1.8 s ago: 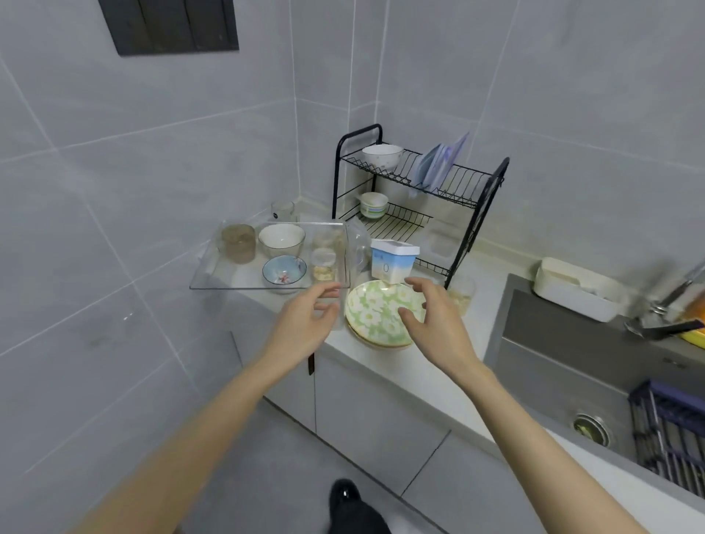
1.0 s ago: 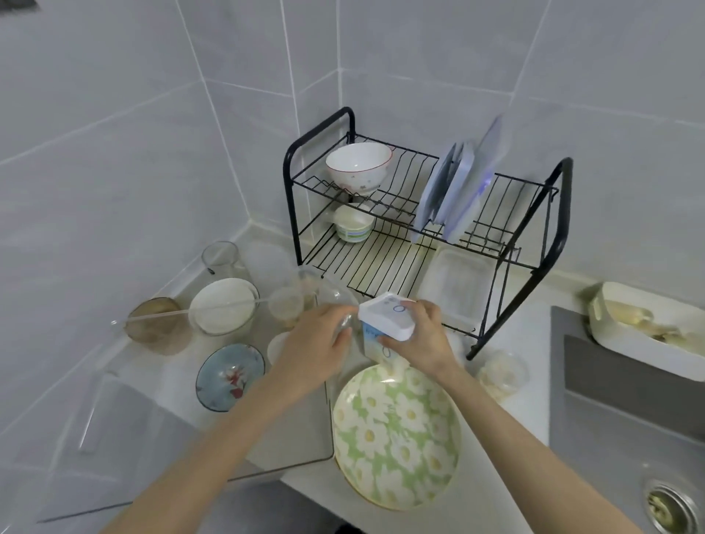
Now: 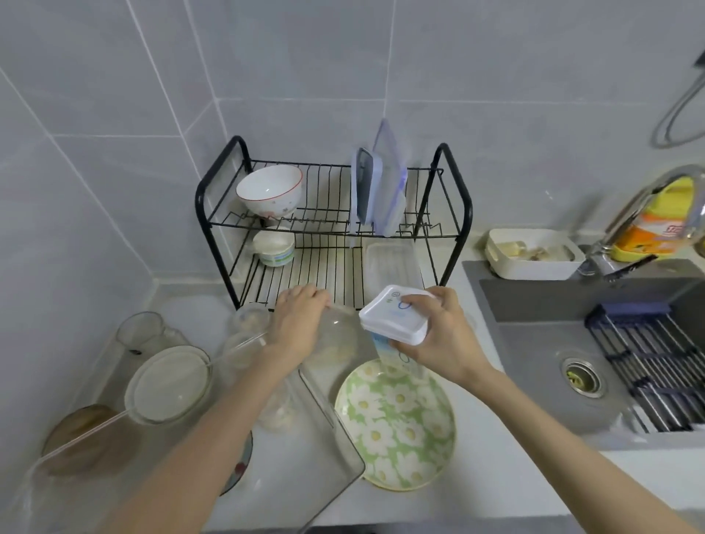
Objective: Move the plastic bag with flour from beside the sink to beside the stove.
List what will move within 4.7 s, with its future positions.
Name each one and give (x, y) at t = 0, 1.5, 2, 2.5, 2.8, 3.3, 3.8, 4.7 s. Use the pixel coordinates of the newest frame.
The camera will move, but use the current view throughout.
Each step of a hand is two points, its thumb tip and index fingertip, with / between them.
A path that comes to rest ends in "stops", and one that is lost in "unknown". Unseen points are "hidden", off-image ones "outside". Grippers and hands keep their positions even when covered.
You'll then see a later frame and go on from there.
clear plastic bag with flour: (334, 341) outside hidden hidden hidden hidden hidden hidden
left hand: (314, 311)/(330, 302) outside unknown

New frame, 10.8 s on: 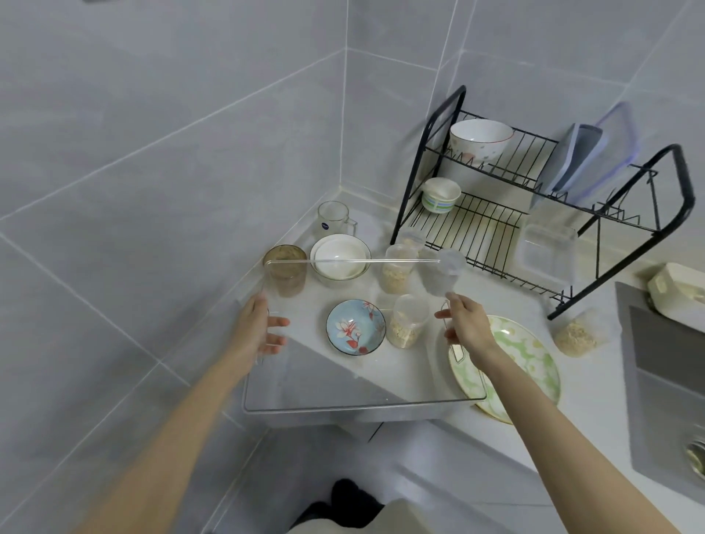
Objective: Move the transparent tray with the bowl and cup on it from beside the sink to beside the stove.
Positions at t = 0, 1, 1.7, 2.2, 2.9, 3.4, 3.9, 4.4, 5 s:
transparent plastic tray: (359, 341) (367, 482) outside outside hidden hidden hidden hidden hidden
blue bowl with red flowers: (356, 327) (359, 447) outside outside hidden hidden hidden hidden hidden
small clear cup with oats: (407, 322) (428, 434) outside outside hidden hidden hidden hidden hidden
left hand: (266, 292)/(270, 294) (227, 441)/(238, 428) outside outside unknown
right hand: (452, 294)/(444, 296) (489, 424)/(473, 426) outside outside unknown

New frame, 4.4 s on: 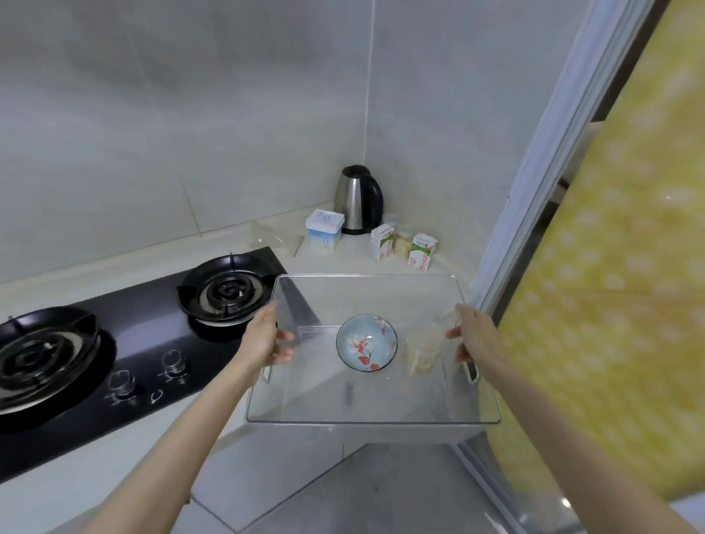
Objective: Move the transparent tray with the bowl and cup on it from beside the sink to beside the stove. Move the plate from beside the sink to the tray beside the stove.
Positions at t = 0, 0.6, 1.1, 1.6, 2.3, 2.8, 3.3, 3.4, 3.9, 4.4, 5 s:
transparent plastic tray: (370, 355) (368, 286) (364, 267) (374, 265) (367, 256) (371, 261) stops
blue bowl with red flowers: (366, 342) (368, 281) (368, 267) (379, 264) (371, 257) stops
small clear cup with oats: (423, 349) (409, 286) (402, 277) (410, 280) (400, 271) (399, 267) (399, 267) (399, 267) (399, 267) hidden hidden
left hand: (277, 304)/(281, 303) (307, 241)/(309, 242) (325, 217)/(323, 225) (339, 210)/(344, 216) (320, 213)/(321, 209) (328, 234)/(333, 226) (241, 294)/(242, 277) (216, 310)/(216, 291) outside unknown
right hand: (463, 306)/(457, 305) (440, 253)/(433, 259) (430, 251)/(421, 256) (439, 256)/(431, 261) (427, 250)/(422, 252) (395, 259)/(401, 238) (313, 298)/(306, 270) (289, 309)/(281, 279) outside unknown

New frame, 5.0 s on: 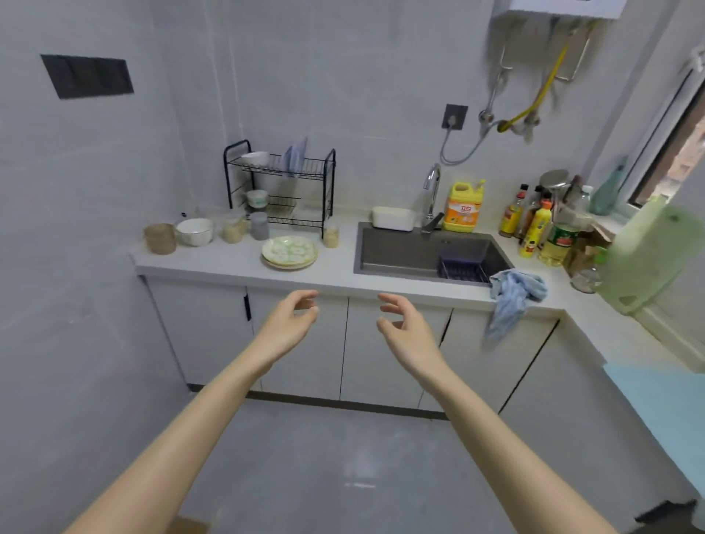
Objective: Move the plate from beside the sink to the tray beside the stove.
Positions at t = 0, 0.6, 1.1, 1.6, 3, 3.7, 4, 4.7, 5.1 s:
stacked green daisy plates: (289, 252) (289, 252) (289, 252) (290, 252) (389, 278) (554, 404) (700, 494) outside hidden
left hand: (315, 304)/(318, 289) (257, 257)/(258, 252) (252, 242)/(250, 236) (271, 245)/(272, 238) (378, 256)/(386, 251) (548, 355)/(566, 361) (688, 428)/outside outside unknown
right hand: (382, 315)/(381, 290) (304, 251)/(303, 239) (302, 247)/(309, 237) (304, 253)/(316, 242) (412, 281)/(431, 274) (601, 449)/(650, 455) outside unknown

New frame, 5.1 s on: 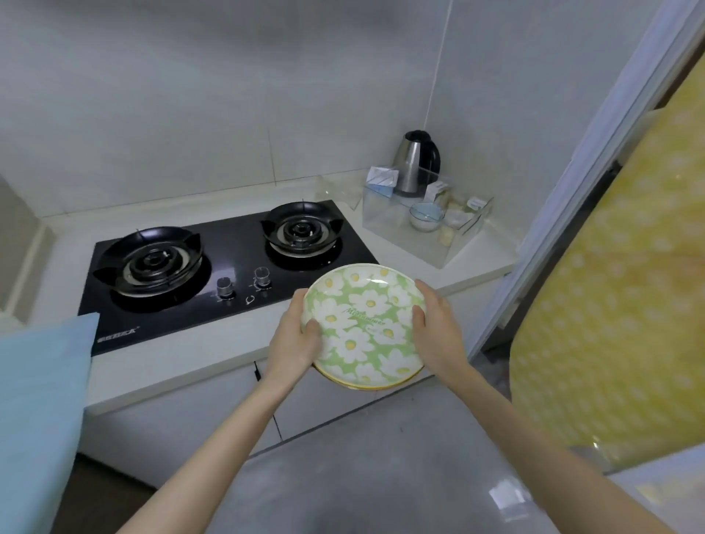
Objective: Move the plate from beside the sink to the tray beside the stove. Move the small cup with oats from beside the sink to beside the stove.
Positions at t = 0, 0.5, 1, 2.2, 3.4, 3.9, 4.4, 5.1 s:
stacked green daisy plates: (366, 326) (406, 217) (417, 175) (400, 205) (403, 212) (403, 212) (403, 212) hidden
left hand: (313, 325)/(325, 298) (361, 211)/(377, 189) (386, 161)/(396, 152) (381, 180)/(380, 188) (379, 160)/(384, 159) (350, 180)/(343, 173) (341, 249)/(322, 242) unknown
right hand: (418, 302)/(416, 276) (457, 205)/(449, 196) (457, 176)/(445, 174) (424, 224)/(422, 220) (417, 182)/(411, 183) (388, 179)/(378, 176) (381, 232)/(365, 231) unknown

